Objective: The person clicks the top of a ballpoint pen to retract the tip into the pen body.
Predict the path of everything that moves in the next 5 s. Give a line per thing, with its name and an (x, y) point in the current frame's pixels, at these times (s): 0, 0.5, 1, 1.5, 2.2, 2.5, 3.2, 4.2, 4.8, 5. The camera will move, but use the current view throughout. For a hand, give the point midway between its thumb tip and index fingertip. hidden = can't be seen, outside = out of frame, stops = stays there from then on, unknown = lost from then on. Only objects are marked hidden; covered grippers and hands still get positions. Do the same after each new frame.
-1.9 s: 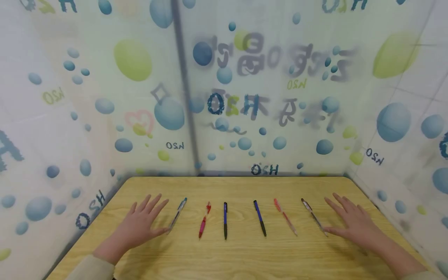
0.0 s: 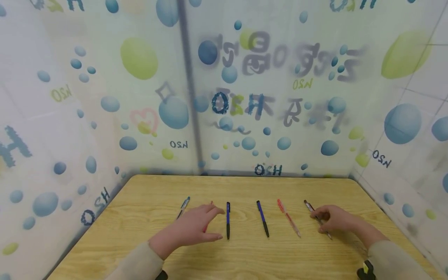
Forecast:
clear pen with dark top: (317, 219) (315, 219) (314, 217) (309, 213) (284, 213) (277, 214) (265, 213) (257, 206) stops
left hand: (219, 224) (231, 227) (241, 226) (252, 221) (256, 208) (258, 202) (259, 196) (256, 184) stops
right hand: (311, 224) (311, 225) (314, 222) (306, 220) (281, 221) (275, 223) (263, 222) (254, 217) stops

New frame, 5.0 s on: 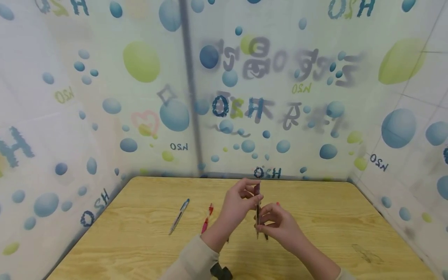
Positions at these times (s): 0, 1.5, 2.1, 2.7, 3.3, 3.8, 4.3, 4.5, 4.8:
clear pen with dark top: (258, 210) (265, 216) (289, 208) (307, 211) (315, 218) (321, 220) (321, 221) (321, 221) (319, 216)
left hand: (258, 189) (255, 202) (233, 209) (212, 216) (198, 223) (192, 226) (189, 226) (190, 226) (195, 221)
right hand: (254, 221) (257, 228) (279, 221) (301, 217) (310, 222) (316, 224) (314, 228) (313, 228) (309, 220)

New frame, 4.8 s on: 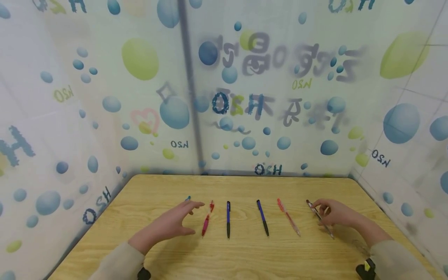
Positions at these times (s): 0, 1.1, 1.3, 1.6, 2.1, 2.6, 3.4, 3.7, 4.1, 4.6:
clear pen with pink top: (288, 217) (288, 217) (291, 218) (292, 218) (292, 218) (286, 218) (274, 213) (267, 212) (256, 211) (247, 205)
left hand: (195, 219) (226, 221) (231, 223) (238, 225) (247, 228) (257, 220) (252, 193) (252, 191) (249, 189) (247, 184)
right hand: (309, 216) (284, 226) (285, 228) (288, 227) (292, 226) (287, 226) (273, 224) (266, 223) (254, 220) (247, 216)

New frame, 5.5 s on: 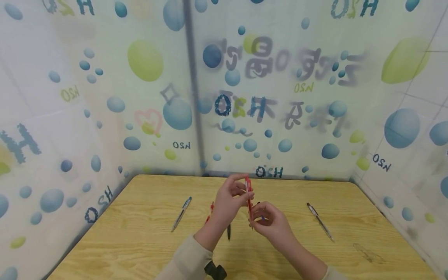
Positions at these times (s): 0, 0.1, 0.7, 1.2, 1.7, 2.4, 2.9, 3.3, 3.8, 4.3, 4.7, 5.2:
clear pen with pink top: (250, 202) (249, 203) (255, 203) (273, 207) (306, 187) (307, 185) (296, 199) (282, 210) (283, 212) (287, 211) (287, 212) (282, 213)
left hand: (247, 183) (247, 183) (249, 185) (251, 186) (241, 185) (216, 196) (208, 205) (204, 212) (204, 215) (205, 215) (208, 215) (216, 210)
right hand: (247, 217) (247, 217) (247, 218) (250, 221) (266, 214) (288, 210) (289, 214) (287, 220) (287, 223) (289, 223) (288, 224) (282, 216)

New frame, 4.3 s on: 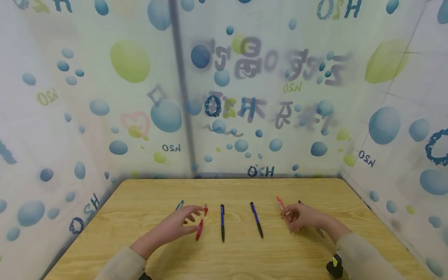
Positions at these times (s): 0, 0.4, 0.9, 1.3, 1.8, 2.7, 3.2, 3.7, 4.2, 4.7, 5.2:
blue pen with black grip: (257, 219) (257, 219) (257, 219) (257, 219) (257, 219) (255, 222) (255, 226) (254, 221) (250, 215) (247, 210) (242, 209)
left hand: (198, 219) (201, 218) (209, 213) (220, 212) (229, 215) (233, 221) (236, 220) (234, 210) (232, 203) (232, 195) (232, 190)
right hand: (282, 222) (282, 223) (276, 215) (262, 216) (253, 224) (254, 234) (260, 236) (259, 232) (255, 227) (249, 224) (242, 222)

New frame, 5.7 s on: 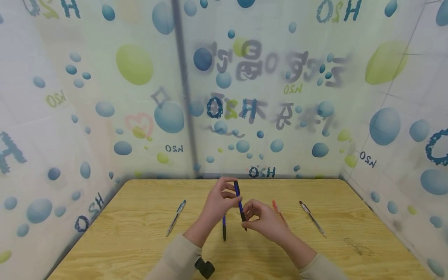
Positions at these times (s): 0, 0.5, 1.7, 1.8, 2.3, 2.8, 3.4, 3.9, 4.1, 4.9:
blue pen with black grip: (241, 205) (241, 204) (242, 207) (242, 207) (241, 207) (241, 205) (250, 202) (257, 202) (257, 205) (260, 219)
left hand: (236, 188) (238, 188) (238, 189) (238, 190) (237, 190) (237, 189) (229, 194) (223, 205) (219, 207) (215, 217)
right hand: (239, 219) (239, 218) (239, 219) (239, 219) (238, 219) (238, 221) (245, 214) (252, 210) (251, 211) (254, 226)

